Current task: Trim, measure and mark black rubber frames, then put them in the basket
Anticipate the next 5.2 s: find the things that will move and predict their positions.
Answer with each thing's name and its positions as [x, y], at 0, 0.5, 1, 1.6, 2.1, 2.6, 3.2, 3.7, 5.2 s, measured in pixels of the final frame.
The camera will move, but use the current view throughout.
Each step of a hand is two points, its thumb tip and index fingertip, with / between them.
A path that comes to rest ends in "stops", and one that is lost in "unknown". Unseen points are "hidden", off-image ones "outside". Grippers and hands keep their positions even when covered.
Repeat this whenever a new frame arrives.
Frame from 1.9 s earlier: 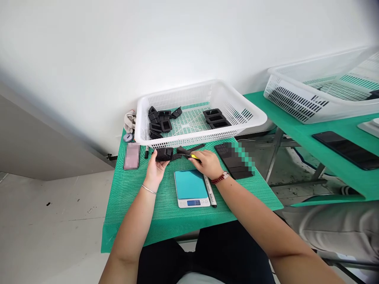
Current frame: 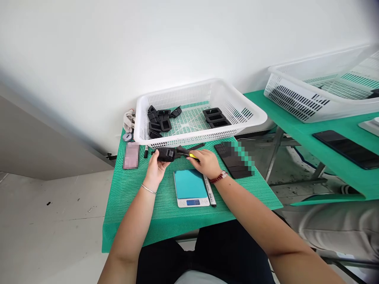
black rubber frame: [166, 155] [166, 155] [165, 157] [165, 157] [165, 158] [166, 160] [170, 168] [170, 169] [169, 158]
yellow and black utility knife: [193, 156] [193, 157] [192, 157] [191, 161] [192, 160] [192, 164] [195, 159] stops
left hand: [158, 150]/[161, 149] [158, 150]/[162, 150] [156, 150]/[160, 149] [157, 150]/[160, 150] [157, 150]/[161, 150] [158, 150]/[164, 151] [165, 154]/[169, 160] [167, 156]/[169, 162] [167, 154]/[167, 149]

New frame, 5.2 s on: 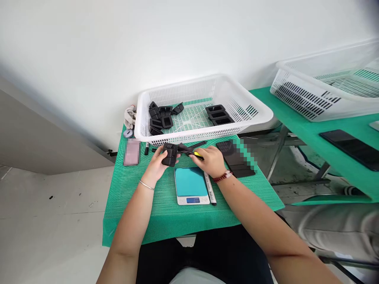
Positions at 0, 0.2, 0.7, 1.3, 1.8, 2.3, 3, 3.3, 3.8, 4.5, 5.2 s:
yellow and black utility knife: [197, 155] [196, 155] [196, 158] [197, 158] [195, 162] [196, 162] [197, 159] [196, 157] [195, 158] [194, 157] [192, 155]

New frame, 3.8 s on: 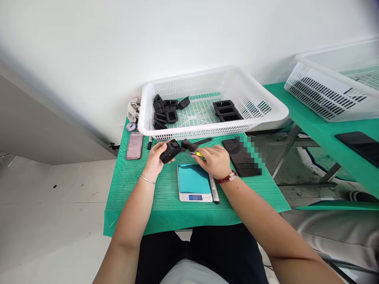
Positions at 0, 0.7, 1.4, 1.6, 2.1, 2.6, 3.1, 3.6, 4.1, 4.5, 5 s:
black rubber frame: [170, 151] [168, 152] [172, 148] [169, 149] [169, 154] [169, 155] [172, 158] [171, 159] [172, 161] [172, 161] [171, 156]
left hand: [166, 144]/[170, 143] [166, 145]/[169, 144] [166, 146]/[168, 141] [164, 146]/[167, 141] [165, 148]/[168, 146] [165, 147]/[168, 147] [168, 150]/[171, 148] [167, 151]/[171, 149] [169, 152]/[173, 150] [168, 152]/[173, 150] [167, 148]/[170, 147]

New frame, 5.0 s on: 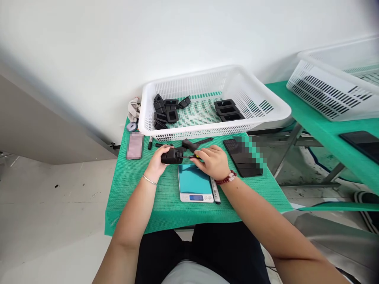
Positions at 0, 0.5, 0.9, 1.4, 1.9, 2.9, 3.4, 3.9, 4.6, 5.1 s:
black rubber frame: [172, 156] [169, 156] [171, 151] [172, 149] [170, 149] [170, 149] [162, 152] [164, 151] [167, 151] [166, 149]
yellow and black utility knife: [197, 158] [199, 154] [198, 158] [198, 155] [198, 154] [199, 154] [204, 150] [206, 150] [203, 151] [202, 152]
left hand: [168, 148]/[171, 147] [166, 148]/[170, 147] [167, 146]/[169, 145] [169, 146]/[168, 144] [169, 146]/[166, 145] [167, 146]/[165, 144] [166, 147]/[151, 138] unknown
right hand: [190, 158]/[195, 156] [193, 153]/[197, 151] [191, 157]/[196, 155] [194, 155]/[197, 153] [195, 153]/[198, 152] [195, 153]/[198, 151] [197, 150]/[201, 147] [198, 150]/[201, 148] [196, 151]/[199, 148] [195, 151]/[198, 150]

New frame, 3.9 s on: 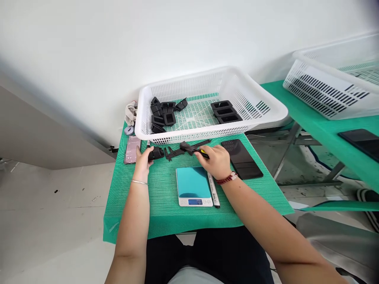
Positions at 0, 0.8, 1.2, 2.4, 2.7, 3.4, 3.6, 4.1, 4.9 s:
black rubber frame: [162, 155] [164, 154] [163, 152] [168, 155] [168, 155] [170, 157] stops
yellow and black utility knife: [203, 152] [201, 154] [199, 154] [194, 160] [197, 156] [199, 154] [196, 158] stops
right hand: [195, 153]/[198, 151] [194, 154]/[197, 151] [192, 154]/[195, 153] [189, 159]/[191, 158] [190, 156]/[193, 154] [192, 155]/[195, 152] [189, 158]/[193, 155] stops

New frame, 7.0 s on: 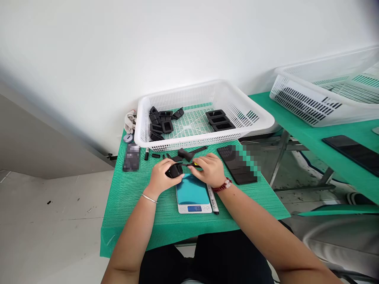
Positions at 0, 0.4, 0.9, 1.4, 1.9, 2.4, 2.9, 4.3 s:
left hand: [183, 176]/[182, 167] [184, 175]/[180, 168] [185, 173]/[181, 161] [184, 173]/[180, 161] [184, 174]/[180, 161] [185, 174]/[181, 161] [184, 173]/[180, 161] [182, 171]/[178, 159]

